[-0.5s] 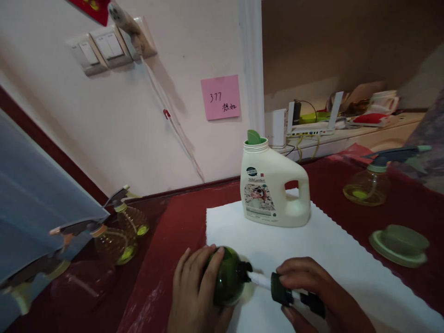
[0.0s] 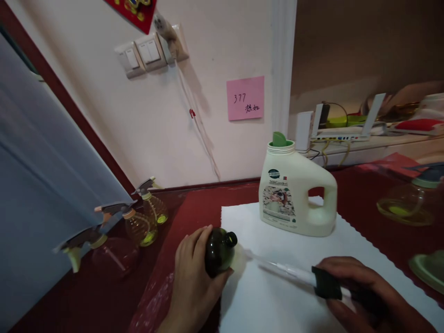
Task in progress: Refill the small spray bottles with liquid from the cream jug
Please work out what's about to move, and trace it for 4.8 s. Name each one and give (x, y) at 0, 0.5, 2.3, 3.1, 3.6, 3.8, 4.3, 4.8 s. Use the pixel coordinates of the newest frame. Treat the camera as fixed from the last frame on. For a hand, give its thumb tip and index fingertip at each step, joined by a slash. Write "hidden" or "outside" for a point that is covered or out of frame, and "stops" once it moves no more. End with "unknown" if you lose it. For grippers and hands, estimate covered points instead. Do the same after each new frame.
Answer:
dark green round bottle: (219, 252) (210, 249) (231, 224) (233, 227) (228, 232) stops
black pump head with white tube: (315, 288) (325, 280) (415, 303) hidden hidden hidden hidden hidden
cream jug with green spout: (293, 192) (293, 192) (293, 192) (287, 196) (307, 197) (305, 203) (303, 211) (297, 209)
left hand: (218, 261)/(211, 229) (220, 254)/(200, 223) (240, 232)/(218, 208) (240, 235)/(218, 210) (221, 208)/(221, 200) (228, 221)/(227, 207) (221, 227)/(220, 209) (233, 217)/(232, 205)

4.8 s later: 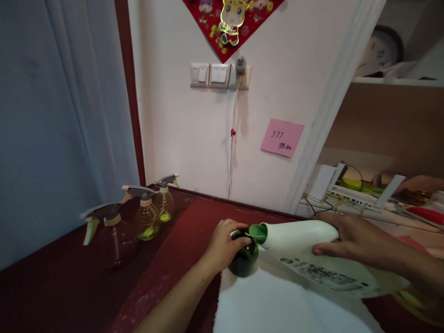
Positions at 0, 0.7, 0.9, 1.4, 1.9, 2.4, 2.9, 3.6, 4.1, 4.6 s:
cream jug with green spout: (326, 257) (326, 252) (326, 252) (328, 251) (329, 249) stops
right hand: (310, 246)/(317, 238) (311, 246)/(321, 235) (312, 245)/(321, 234) (310, 242)/(318, 232) (310, 240)/(319, 230) stops

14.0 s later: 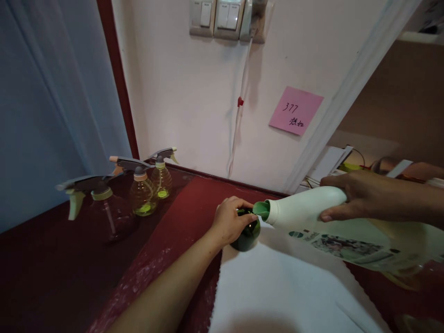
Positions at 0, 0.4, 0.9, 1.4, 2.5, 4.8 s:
cream jug with green spout: (342, 228) (341, 229) (342, 229) (342, 229) (342, 229) (298, 301)
left hand: (255, 216)/(255, 209) (255, 216)/(255, 209) (255, 216)/(255, 210) (254, 216)/(255, 210) (254, 216)/(255, 210) (175, 201)/(166, 220)
right hand: (319, 217)/(325, 207) (321, 219)/(324, 207) (321, 218)/(324, 207) (324, 219)/(324, 207) (319, 217)/(322, 205) (366, 332)/(323, 268)

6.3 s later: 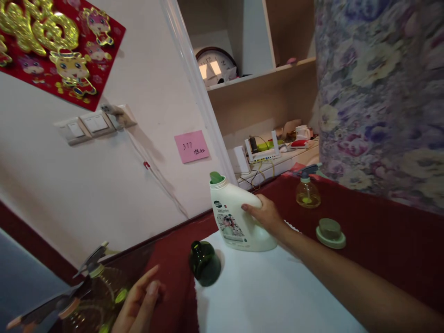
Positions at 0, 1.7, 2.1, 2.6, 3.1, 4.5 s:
dark green round bottle: (205, 264) (198, 275) (200, 276) (202, 275) (202, 275) (204, 269)
black pump head with white tube: hidden (237, 243) (198, 240) (179, 262) (188, 257) (191, 241)
left hand: (159, 277)/(155, 267) (202, 286)/(190, 260) (205, 295)/(197, 264) (208, 298)/(202, 265) (207, 299)/(200, 265) (200, 287)/(193, 265)
right hand: (245, 202)/(248, 202) (246, 250)/(239, 234) (214, 233)/(209, 234) (194, 250)/(188, 250) (208, 251)/(202, 235) (197, 250)/(192, 237)

